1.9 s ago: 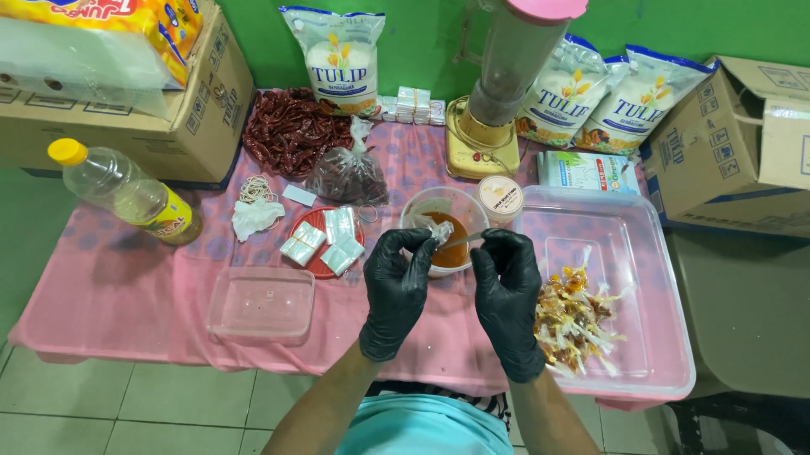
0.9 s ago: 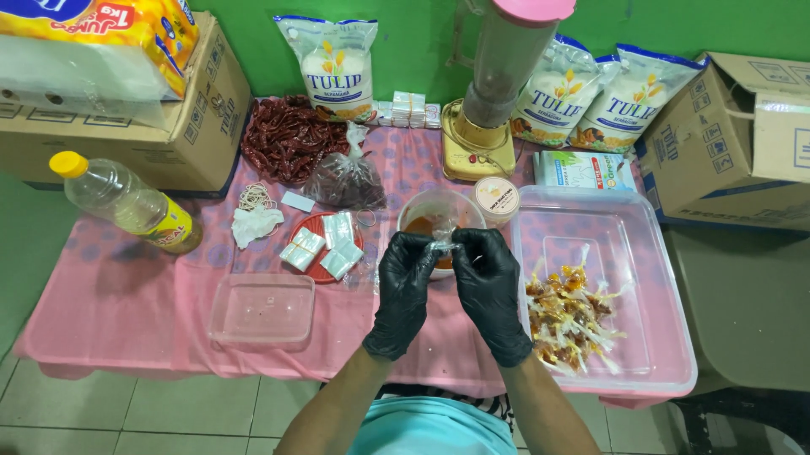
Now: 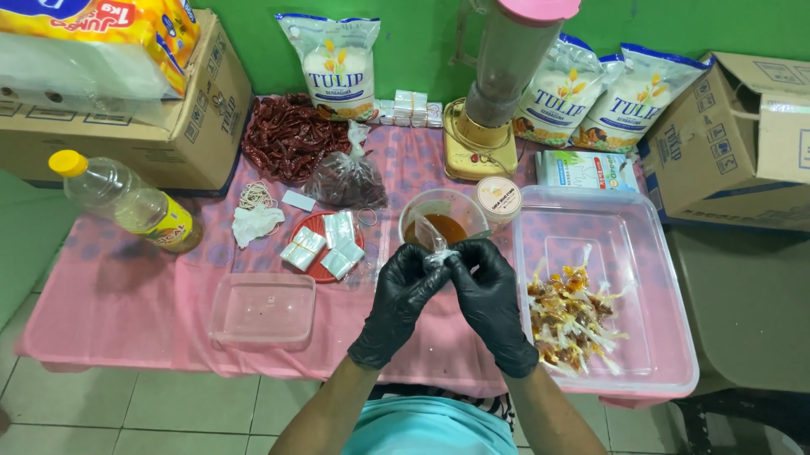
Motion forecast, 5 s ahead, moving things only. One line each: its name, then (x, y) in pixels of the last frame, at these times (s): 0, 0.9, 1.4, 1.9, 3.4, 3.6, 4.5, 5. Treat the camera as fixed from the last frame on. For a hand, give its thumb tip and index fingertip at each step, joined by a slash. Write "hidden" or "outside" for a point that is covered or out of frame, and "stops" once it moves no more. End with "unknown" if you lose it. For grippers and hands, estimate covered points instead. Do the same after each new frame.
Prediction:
small clear plastic bag: (435, 246) (445, 263) (439, 266) (453, 257) (452, 260) (450, 267) (437, 266) (434, 271)
left hand: (452, 264)/(435, 267) (432, 250)/(430, 244) (436, 266)/(432, 254) (441, 255)/(435, 258) (462, 269)/(457, 249) (472, 269)/(464, 252) (464, 257)/(452, 261) (460, 279)/(455, 266)
right hand: (451, 249)/(453, 247) (457, 250)/(451, 252) (442, 273)/(447, 248) (472, 251)/(473, 232) (482, 276)/(478, 254) (474, 278)/(466, 265) (452, 288)/(445, 277) (453, 299)/(439, 279)

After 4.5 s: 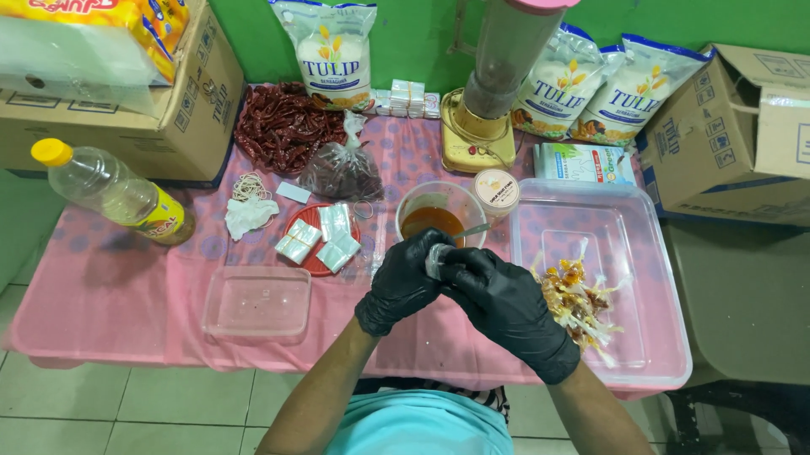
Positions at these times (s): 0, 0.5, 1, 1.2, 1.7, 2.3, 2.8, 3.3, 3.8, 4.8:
small clear plastic bag: (437, 262) (434, 267) (413, 258) (414, 258) (408, 249) (405, 246) (408, 243) (401, 247) (394, 246) (402, 229)
metal spoon: (467, 231) (467, 231) (462, 235) (456, 238) (452, 236) (447, 234) (450, 231) (449, 232) (449, 233) (480, 225)
left hand: (464, 253)/(452, 256) (460, 275)/(455, 261) (436, 256)/(428, 240) (434, 254)/(427, 236) (434, 248)/(424, 228) (434, 245)/(424, 222) (437, 240)/(422, 227) (419, 247)/(409, 231) (419, 237)/(410, 231) (429, 217)/(414, 210)
right hand: (452, 284)/(445, 273) (452, 295)/(439, 275) (490, 232)/(492, 217) (475, 234)/(479, 222) (429, 226)/(430, 223) (455, 222)/(456, 221) (464, 217)/(465, 220) (463, 216)/(462, 220) (470, 217)/(461, 223) (528, 217)/(520, 218)

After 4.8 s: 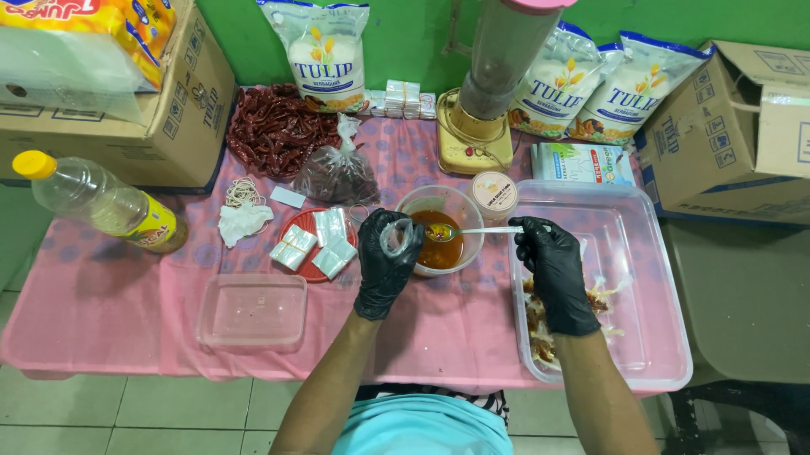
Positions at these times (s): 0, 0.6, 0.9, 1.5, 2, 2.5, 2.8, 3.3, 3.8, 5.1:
small clear plastic bag: (396, 238) (404, 236) (413, 237) (425, 237) (423, 236) (405, 239) (397, 241) (398, 244) (392, 242) (403, 236)
metal spoon: (476, 230) (491, 227) (487, 227) (458, 247) (456, 257) (495, 226) (453, 239) (448, 235) (448, 240) (501, 225)
left hand: (423, 225)/(408, 218) (429, 222)/(415, 220) (437, 226)/(422, 220) (446, 225)/(430, 223) (447, 230)/(427, 222) (430, 225)/(413, 221) (420, 227)/(405, 223) (423, 232)/(406, 229) (417, 226)/(403, 225) (427, 224)/(411, 221)
right hand: (524, 222)/(517, 223) (546, 219)/(535, 217) (537, 212)/(527, 214) (479, 250)/(472, 241) (478, 274)/(475, 257) (547, 225)/(533, 220) (462, 227)/(459, 227) (465, 219)/(457, 227) (466, 223)/(460, 233) (547, 218)/(536, 213)

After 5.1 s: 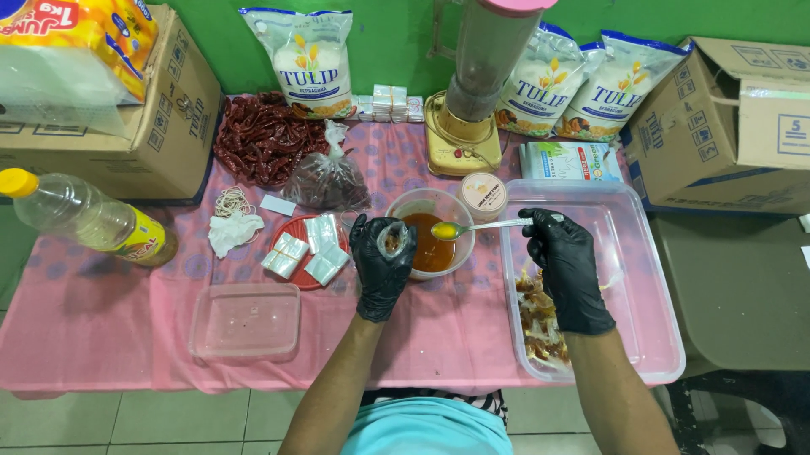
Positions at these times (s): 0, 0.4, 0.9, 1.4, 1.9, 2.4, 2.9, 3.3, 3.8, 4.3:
small clear plastic bag: (394, 240) (411, 245) (408, 249) (393, 240) (384, 242) (382, 241) (396, 239) (410, 244) (408, 243) (401, 239)
metal spoon: (491, 225) (466, 231) (440, 268) (480, 240) (442, 256) (464, 241) (486, 229) (454, 247) (444, 269) (492, 233)
left hand: (417, 227)/(401, 225) (433, 239)/(412, 230) (434, 240)/(413, 233) (414, 230)/(401, 224) (408, 231)/(395, 229) (408, 230)/(392, 226) (416, 229)/(402, 225) (434, 242)/(414, 231) (436, 237)/(413, 229) (427, 233)/(407, 227)
right hand: (535, 217)/(525, 212) (506, 215)/(496, 215) (464, 289)/(459, 272) (527, 239)/(516, 233) (446, 243)/(444, 245) (498, 233)/(489, 231) (531, 220)/(520, 214) (478, 241)/(472, 233) (462, 292)/(460, 269) (538, 244)/(526, 233)

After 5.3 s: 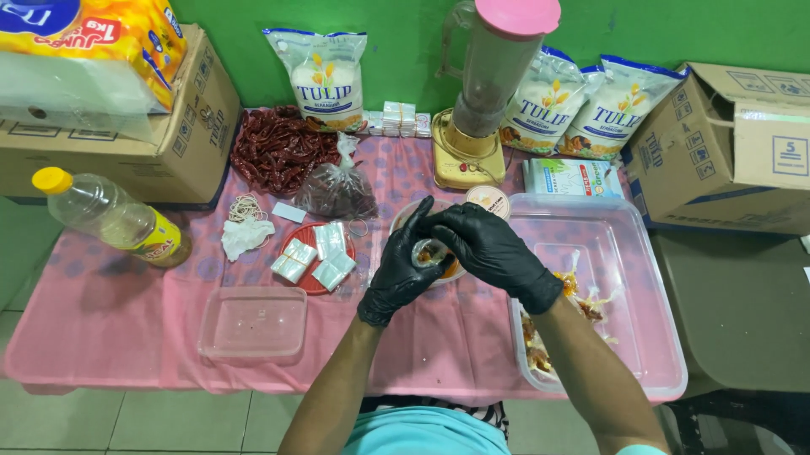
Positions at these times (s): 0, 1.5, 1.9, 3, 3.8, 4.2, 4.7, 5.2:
small clear plastic bag: (429, 254) (423, 229) (425, 230) (438, 242) (437, 239) (445, 247) stops
left hand: (446, 255)/(429, 198) (427, 232)/(421, 234) (434, 241)/(432, 236) (448, 251)/(447, 242) (447, 243)/(446, 245) (442, 248)/(432, 246) (443, 250)/(437, 251) (440, 245)/(438, 250)
right hand: (431, 227)/(424, 223) (440, 232)/(449, 208) (441, 237)/(442, 225) (449, 218)/(449, 212) (460, 236)/(463, 225) (439, 250)/(442, 235) (439, 248)/(441, 232) (449, 242)/(452, 234)

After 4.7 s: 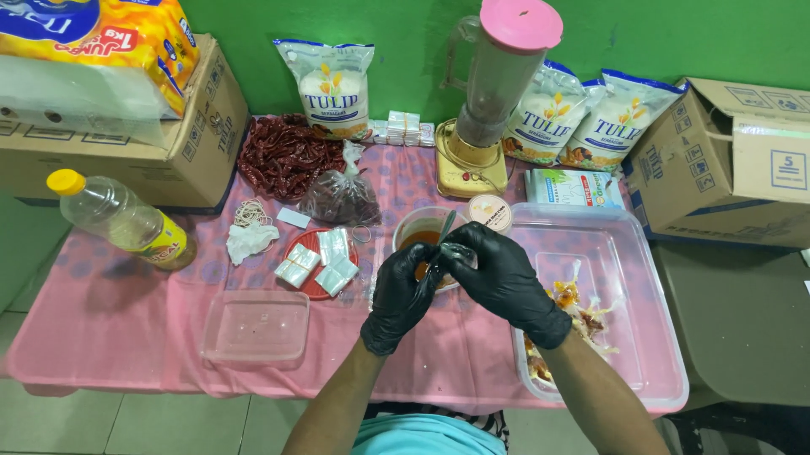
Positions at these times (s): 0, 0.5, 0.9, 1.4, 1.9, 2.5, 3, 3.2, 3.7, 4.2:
small clear plastic bag: (449, 257) (445, 255) (429, 251) (435, 246) (444, 246) (454, 240) (450, 240) (448, 247) (450, 244) (456, 238)
left hand: (444, 257)/(439, 257) (442, 252)/(440, 256) (448, 249)/(442, 241) (437, 214)/(444, 207) (460, 223)/(478, 214) (449, 245)/(446, 241) (445, 242)/(441, 244) (444, 250)/(440, 250) (262, 242)/(252, 213) (255, 240)/(250, 245)
right hand: (440, 255)/(442, 240) (451, 249)/(454, 241) (449, 243)/(449, 220) (456, 245)/(452, 240) (440, 242)/(444, 236) (471, 199)/(475, 198) (443, 219)/(457, 186) (445, 213)/(449, 209) (465, 216)/(466, 217) (465, 213)/(466, 215)

